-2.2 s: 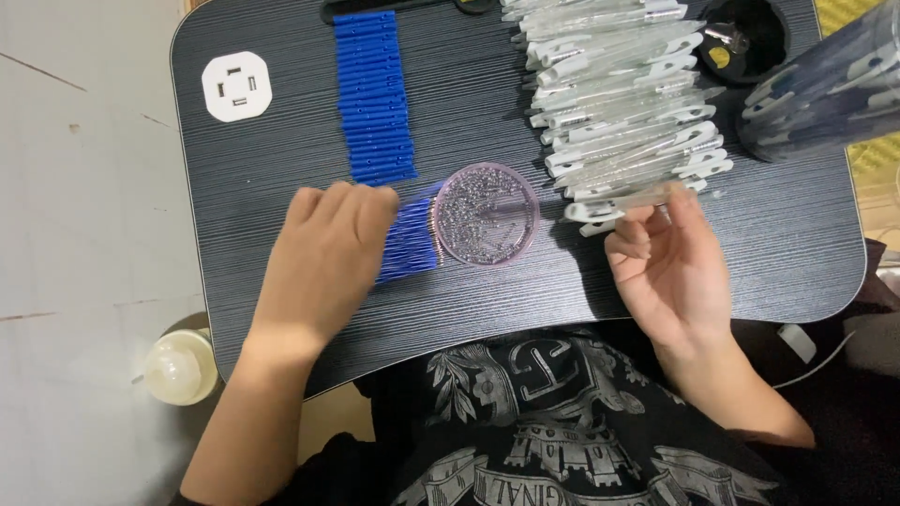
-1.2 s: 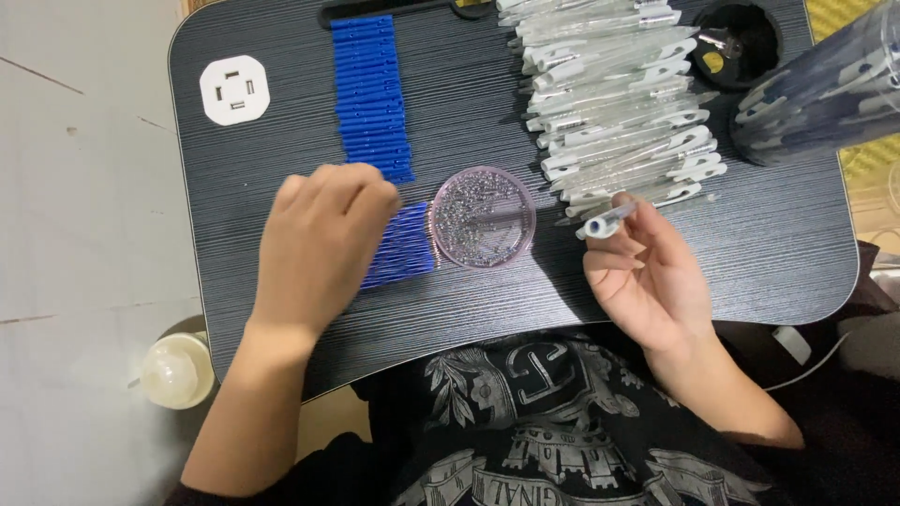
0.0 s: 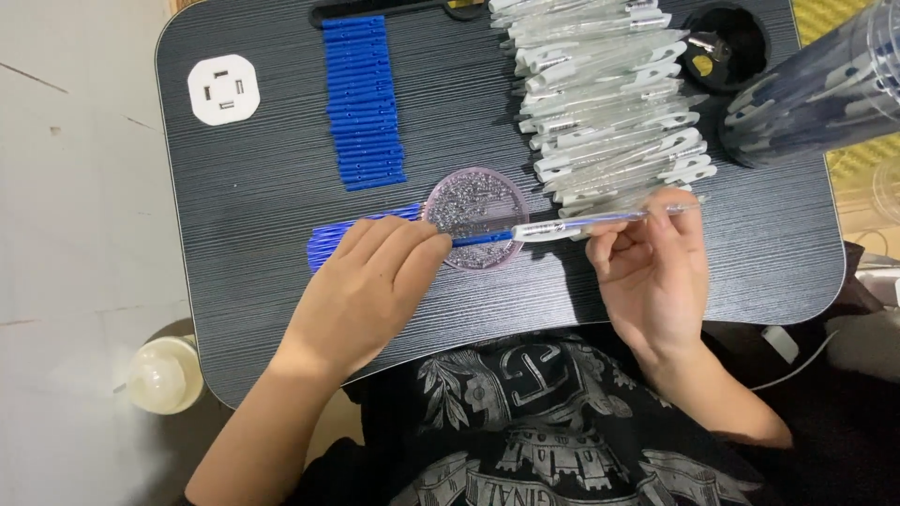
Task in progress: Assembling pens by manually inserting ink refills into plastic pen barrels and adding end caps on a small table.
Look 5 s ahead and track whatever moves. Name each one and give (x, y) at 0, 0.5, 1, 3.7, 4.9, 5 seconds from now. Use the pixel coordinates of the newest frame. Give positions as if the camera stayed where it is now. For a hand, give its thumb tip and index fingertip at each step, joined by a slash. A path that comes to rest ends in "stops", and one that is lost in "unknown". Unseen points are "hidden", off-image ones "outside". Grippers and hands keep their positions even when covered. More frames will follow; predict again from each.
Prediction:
clear pen barrel with white clip: (602, 221) (603, 222) (539, 268) hidden hidden hidden
clear pen barrel with white clip: hidden hidden (633, 215) (633, 215) (552, 255) (547, 262)
thin blue ink refill: (602, 221) (603, 222) (546, 268) hidden hidden hidden
blue pen end cap: (482, 239) (483, 245) (445, 264) hidden hidden hidden
left hand: (432, 244)/(449, 242) (431, 249)/(449, 252) (420, 267)/(422, 259) (429, 265)/(430, 262) (529, 269)/(524, 245) (530, 276)/(520, 239)
right hand: (665, 207)/(659, 208) (660, 206)/(657, 207) (594, 278)/(607, 258) (831, 112)/(827, 125) (574, 255)/(562, 237) (566, 273)/(553, 246)

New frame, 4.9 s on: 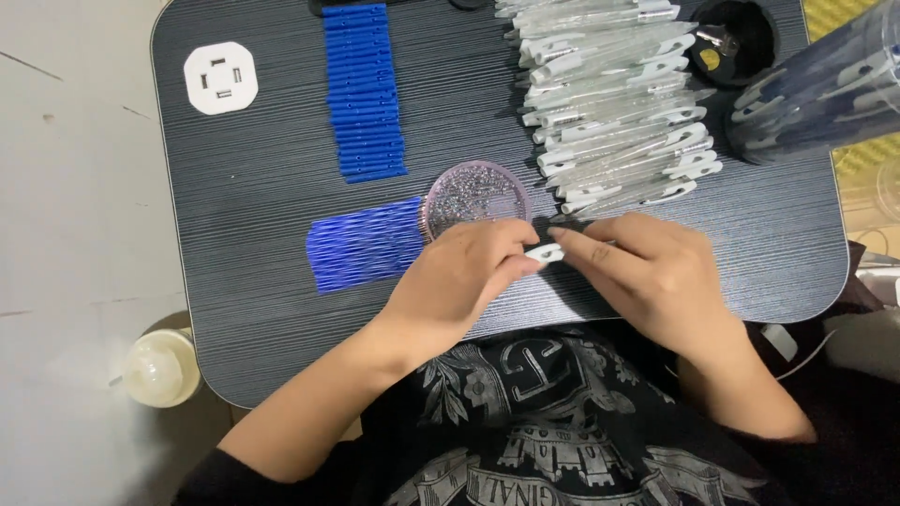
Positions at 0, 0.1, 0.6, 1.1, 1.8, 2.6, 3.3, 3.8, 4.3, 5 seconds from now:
clear pen barrel with white clip: (554, 252) (549, 259) (623, 240) (623, 243) (588, 236) (585, 247) (604, 245) (560, 250) (537, 268) (538, 270)
thin blue ink refill: hidden hidden hidden hidden (443, 206) (585, 248) (600, 246) hidden hidden hidden
blue pen end cap: hidden hidden hidden hidden hidden hidden (429, 189) (506, 250) (501, 269) hidden
left hand: (531, 266)/(526, 241) (532, 273)/(522, 236) (363, 222)/(368, 207) (360, 210)/(361, 203) (398, 245)/(407, 213) (422, 216)/(404, 176) (417, 206)/(415, 187) (465, 266)/(479, 246) (489, 276)/(492, 258) (512, 252)/(488, 283)
right hand: (576, 252)/(564, 235) (567, 270)/(554, 243) (607, 256)/(623, 226) (607, 257)/(622, 232) (595, 239)/(596, 217) (570, 254)/(576, 232) (584, 257)/(594, 228) (559, 267)/(556, 233) (551, 271)/(550, 253) (575, 269)/(551, 263)

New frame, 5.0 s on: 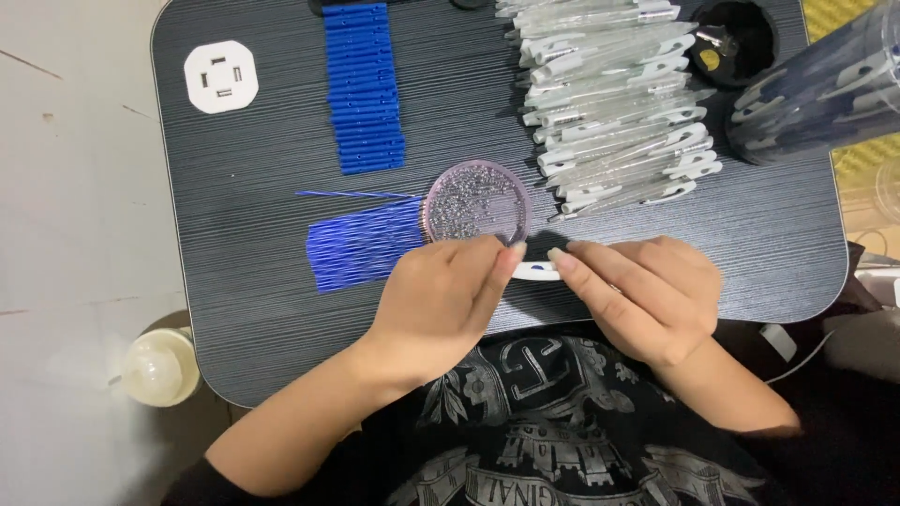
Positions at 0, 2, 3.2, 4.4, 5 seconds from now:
clear pen barrel with white clip: hidden (629, 199) (673, 202) (608, 222) (591, 237)
left hand: (517, 251)/(492, 282) (349, 204)/(351, 199) (474, 231)/(465, 232) (511, 265)/(517, 252) (521, 277)/(515, 264)
right hand: (580, 269)/(556, 263) outside/(879, 140) (687, 202)/(702, 184) (637, 204)/(633, 206) (623, 216)/(619, 213)

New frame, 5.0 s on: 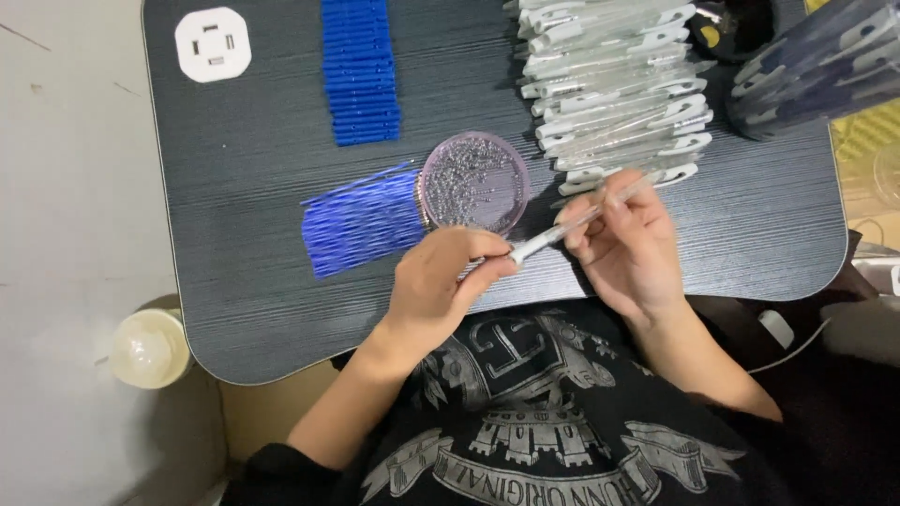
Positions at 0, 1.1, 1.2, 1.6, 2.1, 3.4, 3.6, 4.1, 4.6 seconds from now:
clear pen barrel with white clip: (584, 218) (597, 212) (595, 195) (591, 200) (591, 210) stops
thin blue ink refill: (359, 183) (375, 162) (395, 163) (475, 213) (527, 223) (590, 212) stops
row of blue pen end caps: (360, 69) (360, 69) (360, 69) (360, 69) (360, 69) (368, 88) (367, 88) (361, 87) (359, 88)
left hand: (514, 259)/(507, 245) (364, 156)/(354, 160) (378, 172)/(381, 167) (439, 209)/(454, 212) (452, 256)/(438, 148) (363, 128)/(356, 125) (358, 131)/(355, 113) (325, 116)/(326, 112) (332, 138)/(325, 133)
right hand: (618, 199)/(613, 196) (636, 193)/(624, 193) (639, 187)/(629, 186) (635, 190)/(625, 188) (628, 207)/(622, 205) (625, 207)/(614, 198) stops

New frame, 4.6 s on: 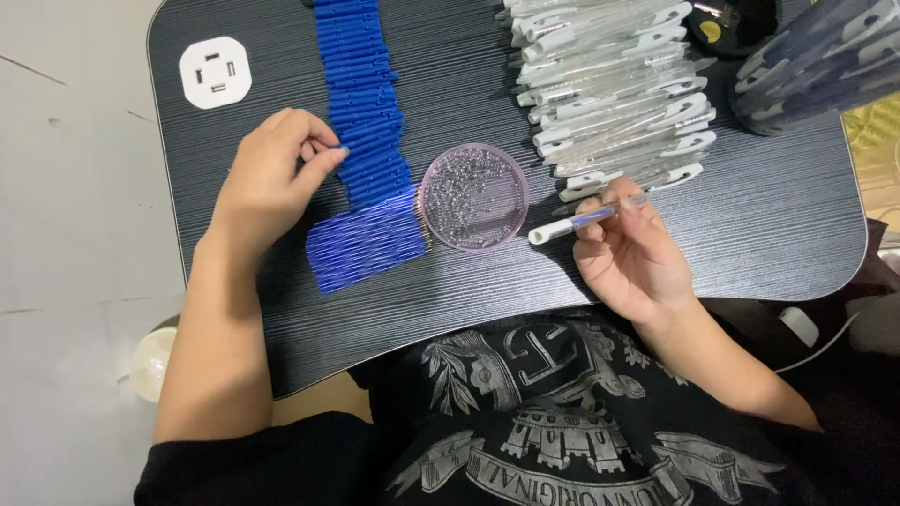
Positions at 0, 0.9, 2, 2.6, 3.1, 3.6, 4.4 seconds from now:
clear pen barrel with white clip: (591, 216) (576, 206) (543, 263) hidden hidden hidden hidden
thin blue ink refill: (593, 216) (576, 206) (547, 261) hidden hidden hidden hidden
blue pen end cap: hidden (461, 204) (451, 267) hidden hidden hidden hidden
round pink dish of springs: (474, 197) (474, 197) (474, 197) (474, 197) (474, 197) (480, 208) (488, 236)
left hand: (339, 152)/(332, 147) (423, 211)/(430, 205) (454, 268)/(449, 262) (464, 290)/(435, 232) (482, 268)/(475, 239) (491, 267)/(497, 254) (492, 239)/(487, 238)
right hand: (628, 202)/(617, 202) (619, 204)/(607, 193) (582, 253)/(578, 258) unknown

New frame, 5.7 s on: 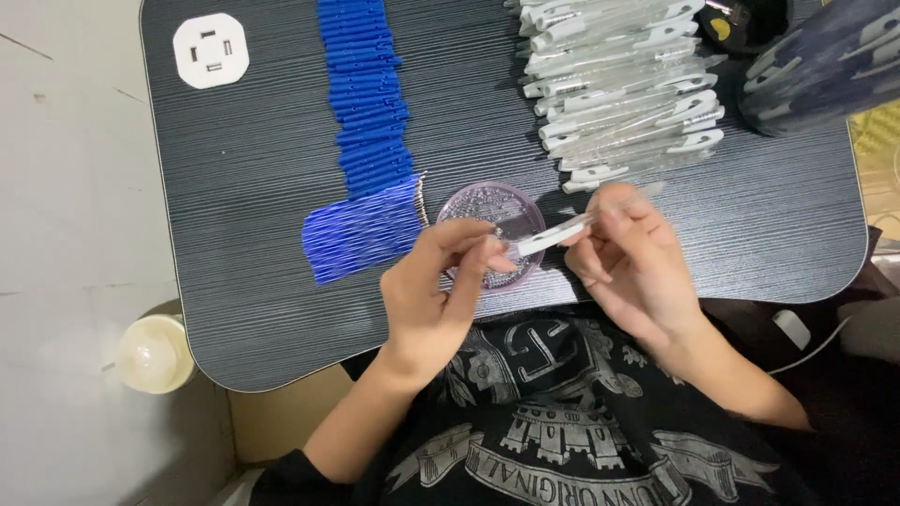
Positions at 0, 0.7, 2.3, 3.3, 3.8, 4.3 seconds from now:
clear pen barrel with white clip: (584, 222) (648, 197) (608, 198) (597, 189) (594, 192) (607, 183)
thin blue ink refill: hidden hidden (477, 237) (610, 184) (610, 185) (623, 176)
left hand: (487, 243)/(496, 228) (331, 211)/(326, 199) (421, 253)/(424, 242) unknown
right hand: (610, 204)/(603, 211) (664, 178)/(650, 182) (622, 183)/(621, 185) (634, 175)/(613, 170) (634, 177)/(612, 171) (649, 168)/(627, 162)

